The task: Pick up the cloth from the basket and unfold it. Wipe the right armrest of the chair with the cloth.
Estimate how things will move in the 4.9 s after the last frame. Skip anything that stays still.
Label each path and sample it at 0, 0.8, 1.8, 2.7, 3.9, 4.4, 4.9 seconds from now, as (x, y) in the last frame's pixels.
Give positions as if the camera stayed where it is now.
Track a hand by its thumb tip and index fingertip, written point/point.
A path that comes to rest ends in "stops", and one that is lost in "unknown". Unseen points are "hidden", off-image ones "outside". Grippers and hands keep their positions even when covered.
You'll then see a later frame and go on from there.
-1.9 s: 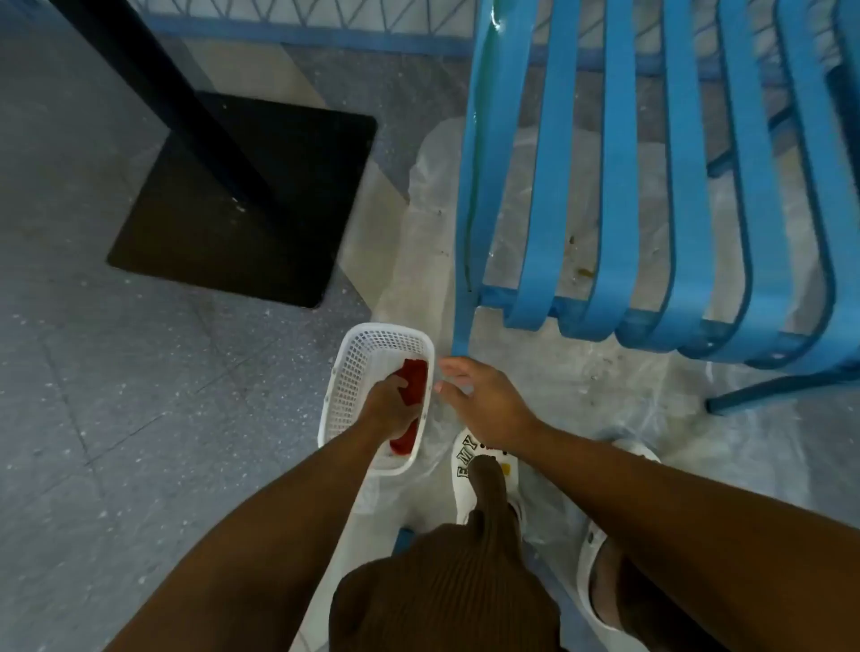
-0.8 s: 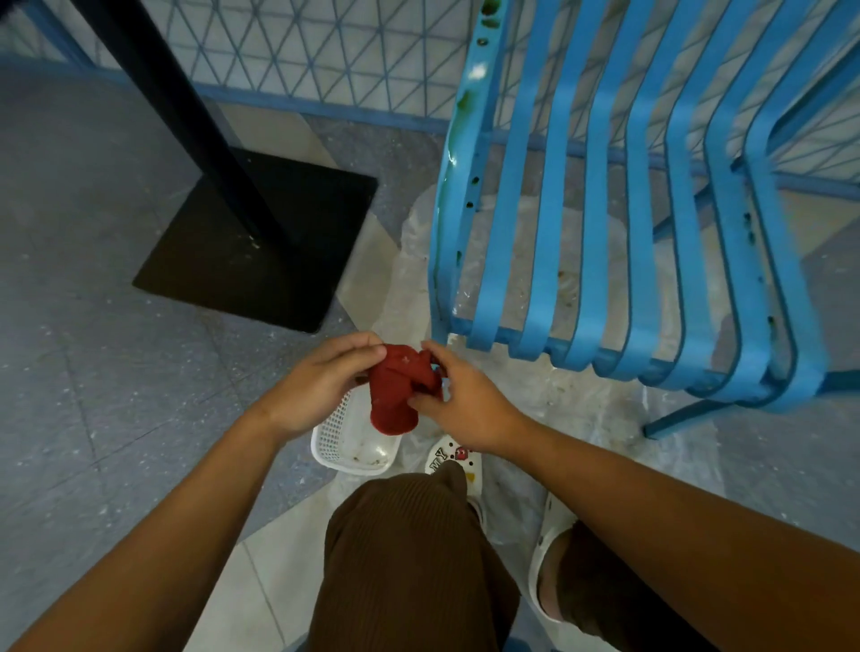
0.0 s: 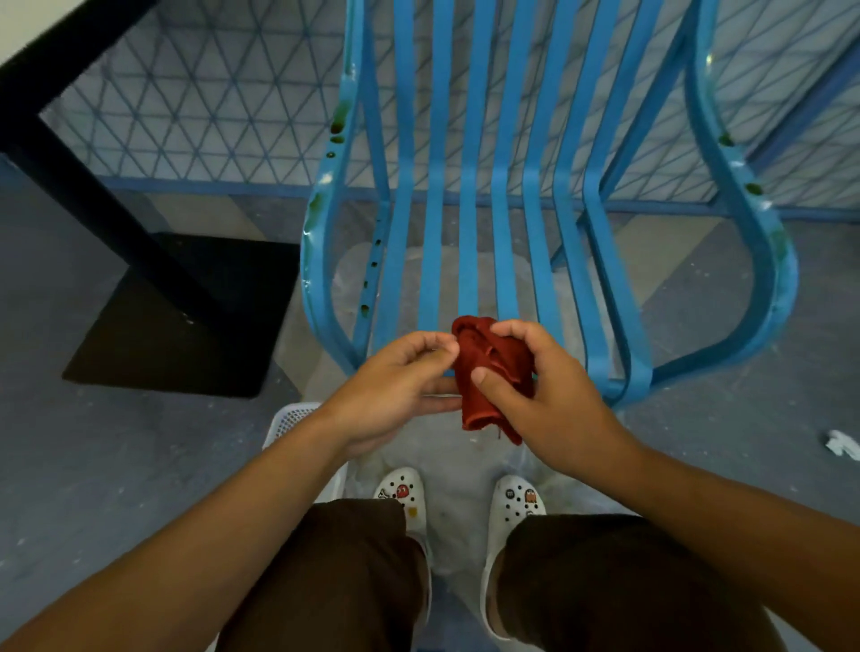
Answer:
red cloth: (489, 374) (569, 289) (671, 385) (752, 342) (720, 387) (814, 342) (760, 322)
left hand: (454, 344)/(465, 350) (544, 248)/(555, 266) (623, 351)/(620, 317) (749, 300)/(761, 299) (736, 332)/(747, 327) (746, 291)/(759, 293) (733, 250)/(745, 261)
right hand: (475, 372)/(490, 329) (552, 298)/(559, 244) (673, 389)/(671, 359) (730, 366)/(765, 333) (721, 382)/(728, 370) (820, 336)/(840, 309) (768, 320)/(777, 298)

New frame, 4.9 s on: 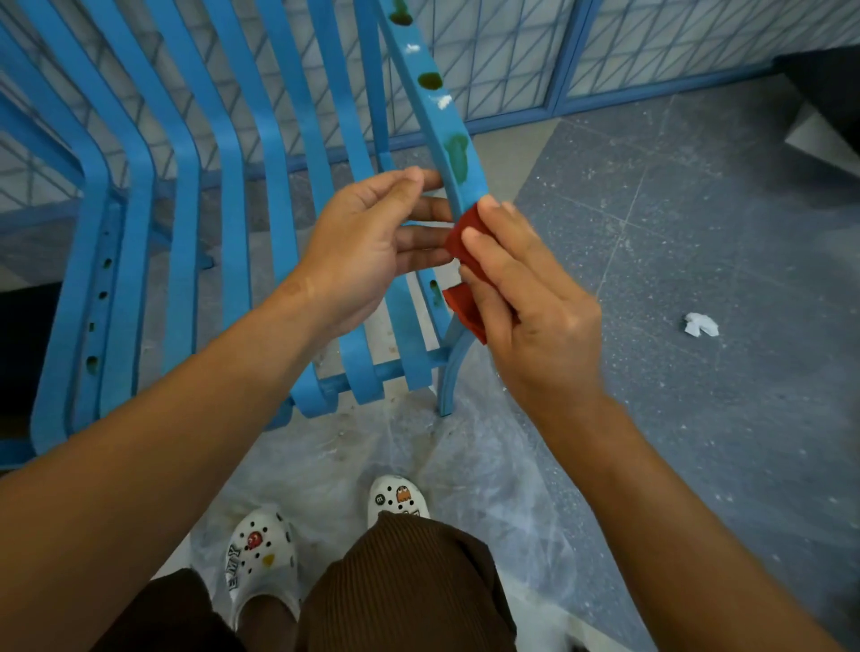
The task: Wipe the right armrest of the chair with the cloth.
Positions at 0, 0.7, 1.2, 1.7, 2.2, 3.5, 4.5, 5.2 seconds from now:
red cloth: (469, 269) (473, 244) (455, 194) (476, 247) (483, 260) (462, 380) (459, 398) (459, 395)
left hand: (415, 176)/(450, 185) (434, 130)/(464, 163) (430, 154)/(460, 175) (428, 141)/(471, 172) (419, 172)/(472, 216) (428, 398)/(435, 406) (442, 386)/(432, 374) (446, 371)/(449, 363)
right hand: (477, 265)/(480, 231) (477, 223)/(481, 195) (449, 142)/(437, 132) (484, 214)/(479, 189) (500, 251)/(503, 214) (456, 364)/(472, 352) (449, 380)/(461, 374) (458, 384)/(469, 369)

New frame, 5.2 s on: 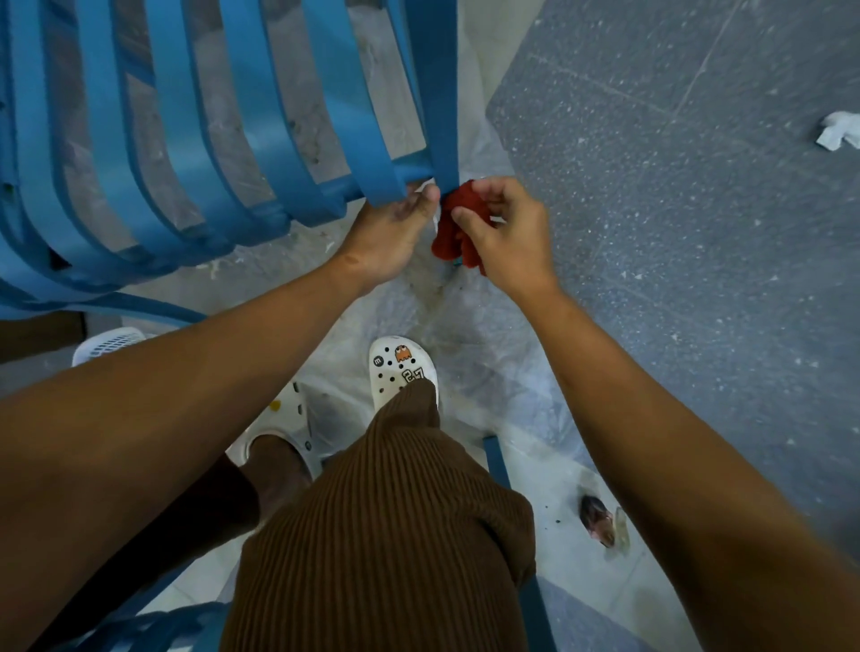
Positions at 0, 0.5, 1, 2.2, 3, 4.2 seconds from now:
red cloth: (460, 226) (454, 256) (467, 279) (466, 293) (451, 240) outside
left hand: (436, 186)/(443, 178) (442, 201)/(439, 183) (443, 209)/(437, 202) (447, 205)/(442, 198) (422, 254)/(413, 213) outside
right hand: (458, 211)/(474, 189) (455, 236)/(468, 229) (480, 256)/(480, 256) (459, 265)/(469, 274) (454, 209)/(459, 212) outside

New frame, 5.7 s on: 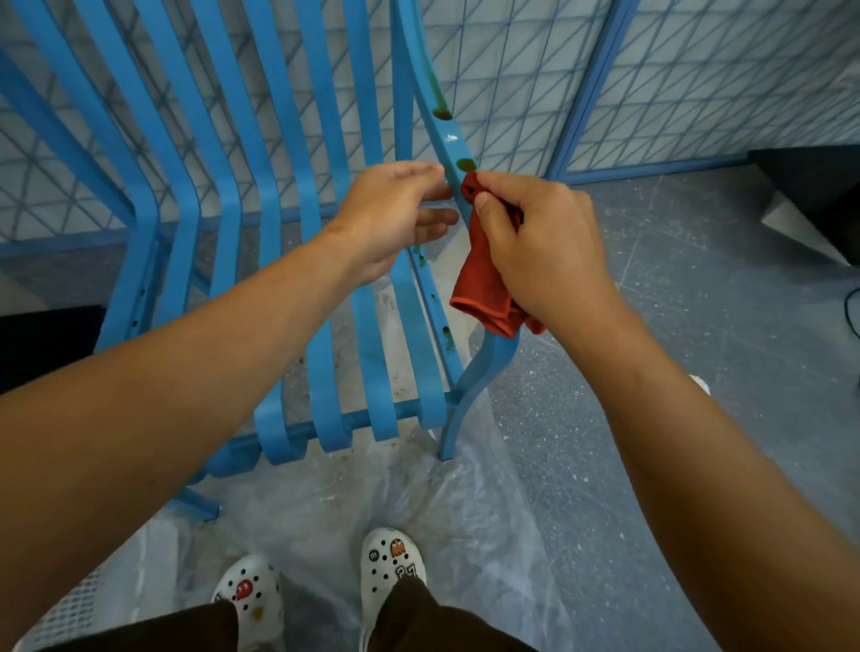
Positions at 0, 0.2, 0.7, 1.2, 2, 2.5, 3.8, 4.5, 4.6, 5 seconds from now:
red cloth: (486, 269) (484, 272) (491, 267) (491, 247) (486, 242) (487, 238) (454, 178) (460, 174) (453, 162) (463, 141)
left hand: (440, 168)/(455, 175) (449, 176)/(446, 161) (445, 181)/(450, 157) (445, 164)/(447, 175) (444, 147)/(448, 173) (442, 161)/(444, 171) (399, 112)/(428, 161) (413, 107)/(440, 137) (413, 105)/(438, 135) (404, 92)/(432, 141)
right hand: (487, 187)/(472, 168) (483, 200)/(480, 170) (485, 211)/(495, 178) (477, 192)/(491, 173) (475, 173)/(472, 160) (472, 178)/(471, 160) (444, 140)/(455, 164) (445, 135)/(456, 167) (445, 122)/(460, 161) (466, 99)/(478, 129)

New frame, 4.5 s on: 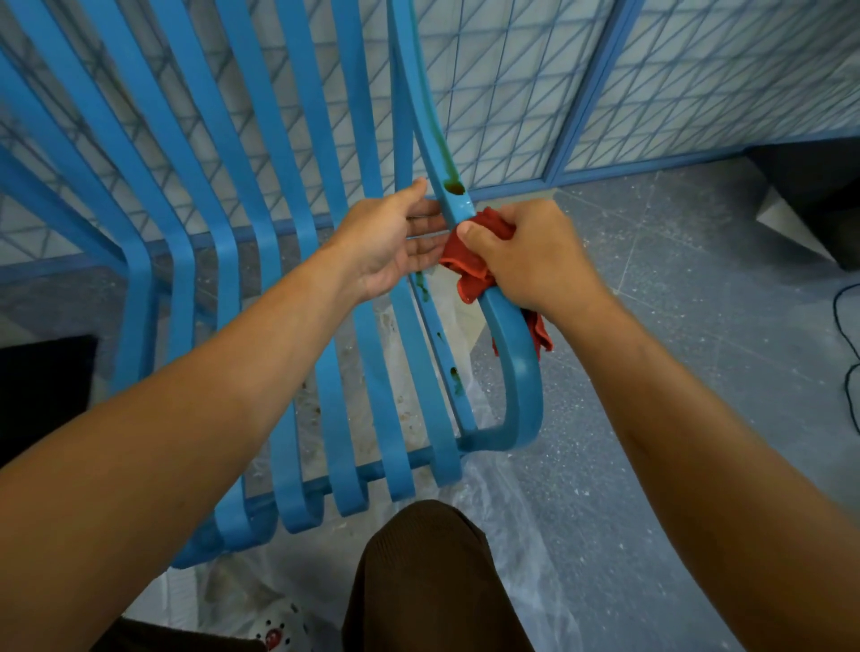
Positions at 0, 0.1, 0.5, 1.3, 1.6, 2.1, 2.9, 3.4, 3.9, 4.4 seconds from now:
red cloth: (476, 258) (468, 243) (477, 219) (457, 206) (459, 214) (448, 198) (451, 201) (430, 147) (443, 188) (449, 186)
left hand: (424, 183)/(452, 211) (425, 181)/(450, 209) (415, 170)/(443, 210) (416, 166)/(417, 137) (387, 173)/(416, 127) (367, 162)/(419, 124) (412, 101)/(390, 80) (369, 34)/(410, 102) (369, 40)/(427, 107) (376, 41)/(413, 104)
right hand: (461, 222)/(472, 249) (459, 204)/(475, 241) (479, 174)/(494, 212) (445, 164)/(460, 185) (446, 212)/(455, 197) (450, 190)/(434, 170) (453, 193)/(442, 160) (431, 135)/(427, 113) (442, 170)/(442, 158) (446, 188)/(445, 147)

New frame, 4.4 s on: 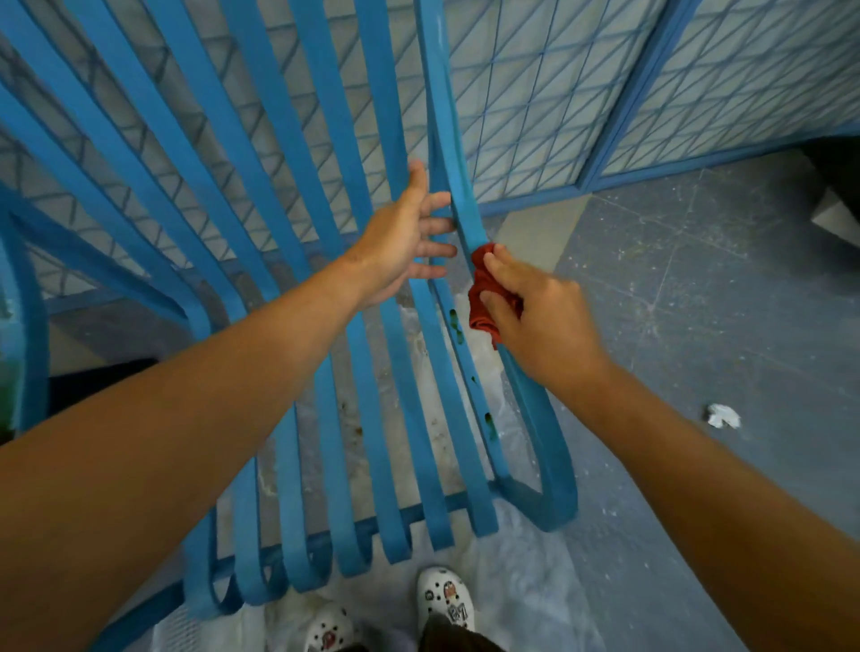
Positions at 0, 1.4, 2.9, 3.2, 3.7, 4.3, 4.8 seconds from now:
red cloth: (489, 293) (484, 268) (452, 141) (451, 129) (469, 204) (427, 1) (465, 170)
left hand: (420, 162)/(452, 197) (422, 111)/(439, 113) (411, 93)/(430, 99) (408, 83)/(427, 92) (413, 60)/(413, 53) outside/(416, 6) (382, 5)/(409, 10)
right hand: (486, 296)/(485, 254) (483, 273)/(481, 238) (449, 123)/(452, 99) (450, 110)/(451, 91) (470, 188)/(470, 172) outside (459, 160)/(461, 137)

